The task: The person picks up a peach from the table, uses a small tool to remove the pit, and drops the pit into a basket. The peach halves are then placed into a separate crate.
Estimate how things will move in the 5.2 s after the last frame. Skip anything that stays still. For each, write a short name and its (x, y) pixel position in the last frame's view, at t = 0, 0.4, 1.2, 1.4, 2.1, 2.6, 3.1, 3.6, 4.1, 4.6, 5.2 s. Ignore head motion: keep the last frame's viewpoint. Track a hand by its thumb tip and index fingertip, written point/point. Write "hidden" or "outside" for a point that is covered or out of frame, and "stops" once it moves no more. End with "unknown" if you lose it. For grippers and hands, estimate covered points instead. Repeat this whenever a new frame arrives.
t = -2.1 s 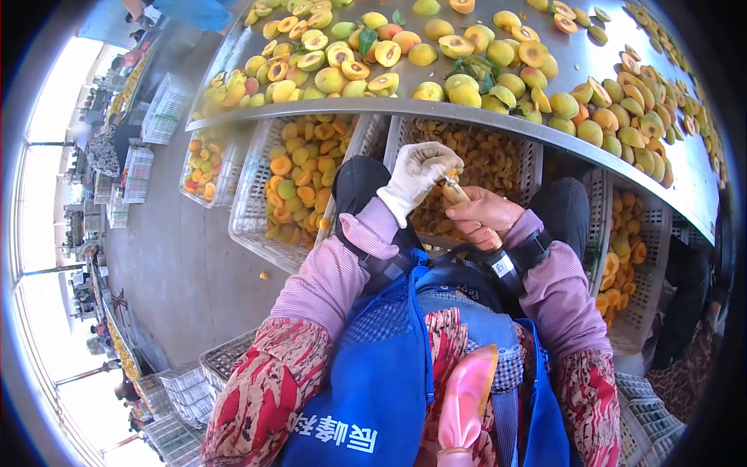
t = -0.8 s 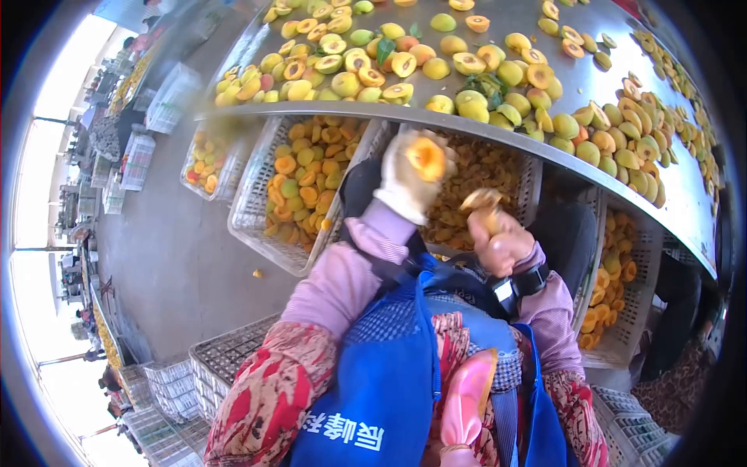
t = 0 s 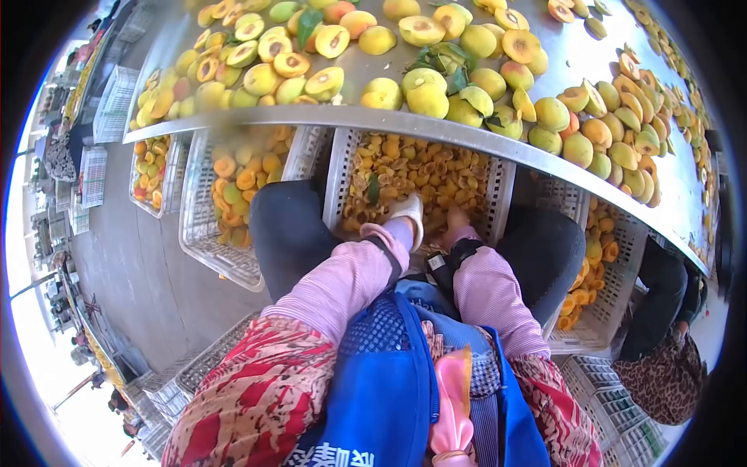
wooden-handled pitting tool: hidden hidden (433, 166) hidden hidden hidden (412, 62) (405, 185) (395, 178) (390, 180) (407, 178)
pale yellow peach half: hidden hidden hidden hidden hidden hidden (295, 89) (382, 160) (382, 158) (377, 158) (380, 168)
left hand: (412, 198)/(402, 207) (398, 189)/(386, 189) (418, 137)/(425, 136) (420, 180)/(416, 170) outside (270, 3)/outside (259, 77)/(293, 57) (342, 138)/(379, 133) (352, 139)/(380, 137) (346, 138)/(373, 134) (351, 149)/(383, 141)
right hand: (436, 215)/(438, 210) (446, 150)/(459, 140) (421, 175)/(430, 153) (428, 221)/(433, 200) outside outside (400, 94)/(410, 64) (395, 204)/(407, 189) (385, 194)/(406, 184) (380, 196)/(397, 181) (394, 198)/(414, 183)

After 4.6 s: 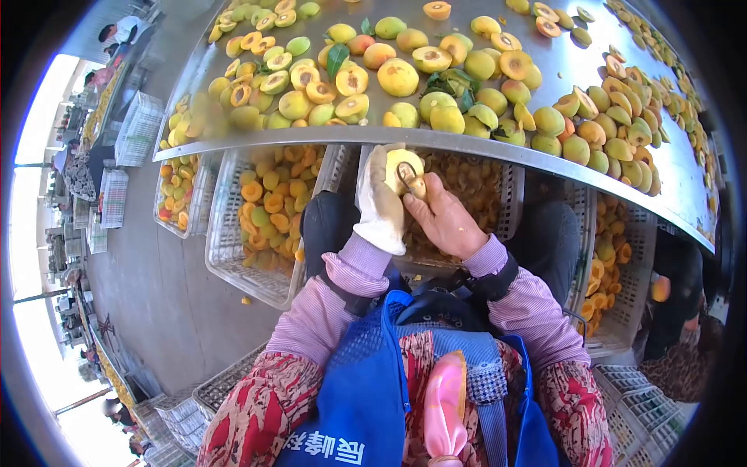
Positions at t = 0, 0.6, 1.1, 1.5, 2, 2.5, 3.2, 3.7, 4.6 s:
wooden-handled pitting tool: (416, 186) (430, 184) (427, 214) (429, 190) (422, 194) (436, 193) (420, 196) stops
pale yellow peach half: (403, 169) (406, 178) (407, 184) (412, 178) (412, 179) (414, 171) (400, 184) (404, 184) (410, 184)
left hand: (376, 151)/(398, 149) (380, 161)/(407, 154) (390, 170)/(402, 159) (387, 157)/(410, 154) (393, 159)/(404, 156) (408, 172)/(408, 150) (364, 157)/(401, 159) (378, 156)/(406, 162) (391, 151)/(418, 169)
right hand: (408, 200)/(422, 187) (420, 200)/(436, 188) (417, 232)/(436, 223) (420, 205)/(435, 196) (412, 214)/(427, 203) (423, 206)/(426, 211) (413, 214)/(429, 199) (412, 218)/(424, 202) (414, 221)/(426, 203)

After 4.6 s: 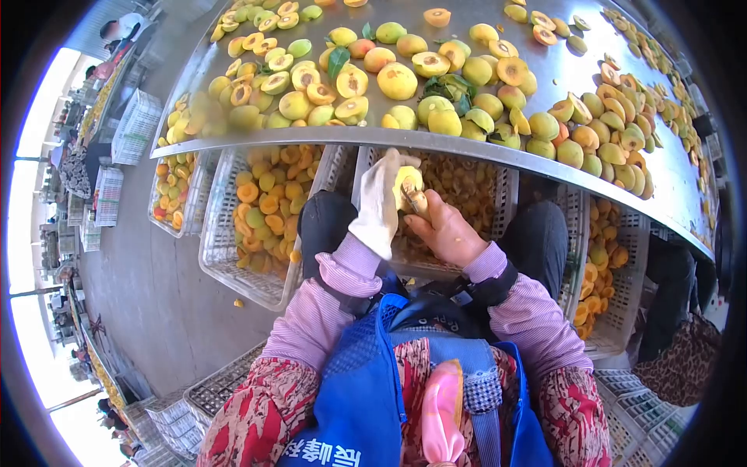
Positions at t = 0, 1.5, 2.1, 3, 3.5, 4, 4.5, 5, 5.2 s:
wooden-handled pitting tool: (416, 198) (429, 199) (423, 214) (443, 194) (421, 214) (421, 209) (416, 204) (422, 215) (422, 221)
pale yellow peach half: (407, 184) (399, 190) (404, 202) hidden hidden hidden hidden hidden hidden
large yellow peach half: (397, 81) (397, 81) (397, 81) (374, 79) (401, 188) (407, 192) (403, 191) (416, 192) (422, 197)
left hand: (390, 151)/(415, 169) (377, 164)/(397, 168) (418, 196)/(421, 197) (349, 60)/(385, 58) (383, 169)/(401, 162) (389, 169)/(408, 163) (385, 167)/(401, 167) (411, 165)/(420, 173) (417, 174)/(425, 177)
right hand: (411, 221)/(423, 204) (422, 222)/(436, 210) (420, 231)/(433, 223) (427, 210)/(433, 207) (414, 232)/(428, 219) (416, 226)/(431, 214) (410, 221)/(421, 201) (412, 236)/(415, 227) (416, 241)/(422, 243)

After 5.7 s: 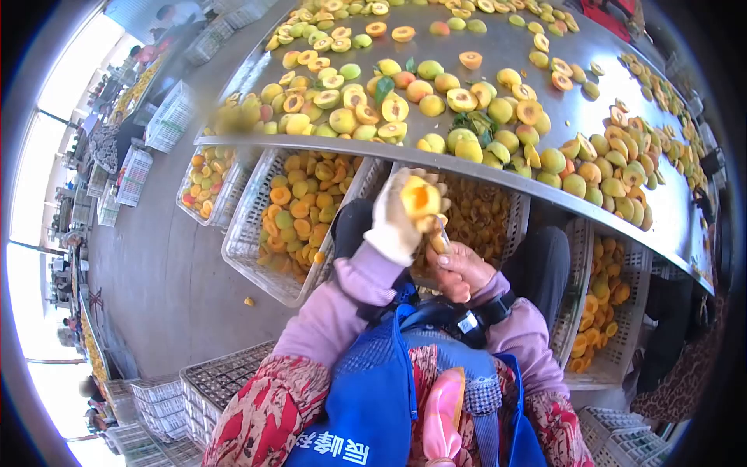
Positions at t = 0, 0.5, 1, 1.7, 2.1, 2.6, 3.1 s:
wooden-handled pitting tool: (438, 239) (434, 228) (465, 203) (438, 215) (436, 220) (435, 215) (433, 220)
yellow peach half: (394, 107) (396, 105) (438, 169) (428, 206) stops
left hand: (404, 170)/(419, 171) (395, 109)/(386, 106) (439, 159)/(433, 155) (412, 177)/(432, 187) (406, 171)/(432, 191) (428, 181)/(437, 190) (420, 174)/(439, 195)
right hand: (438, 258)/(445, 265) (433, 243)/(446, 234) (453, 207)/(447, 210) (431, 228)/(444, 217) (430, 233)/(438, 221) (433, 228)/(443, 219) (434, 240)/(442, 224)

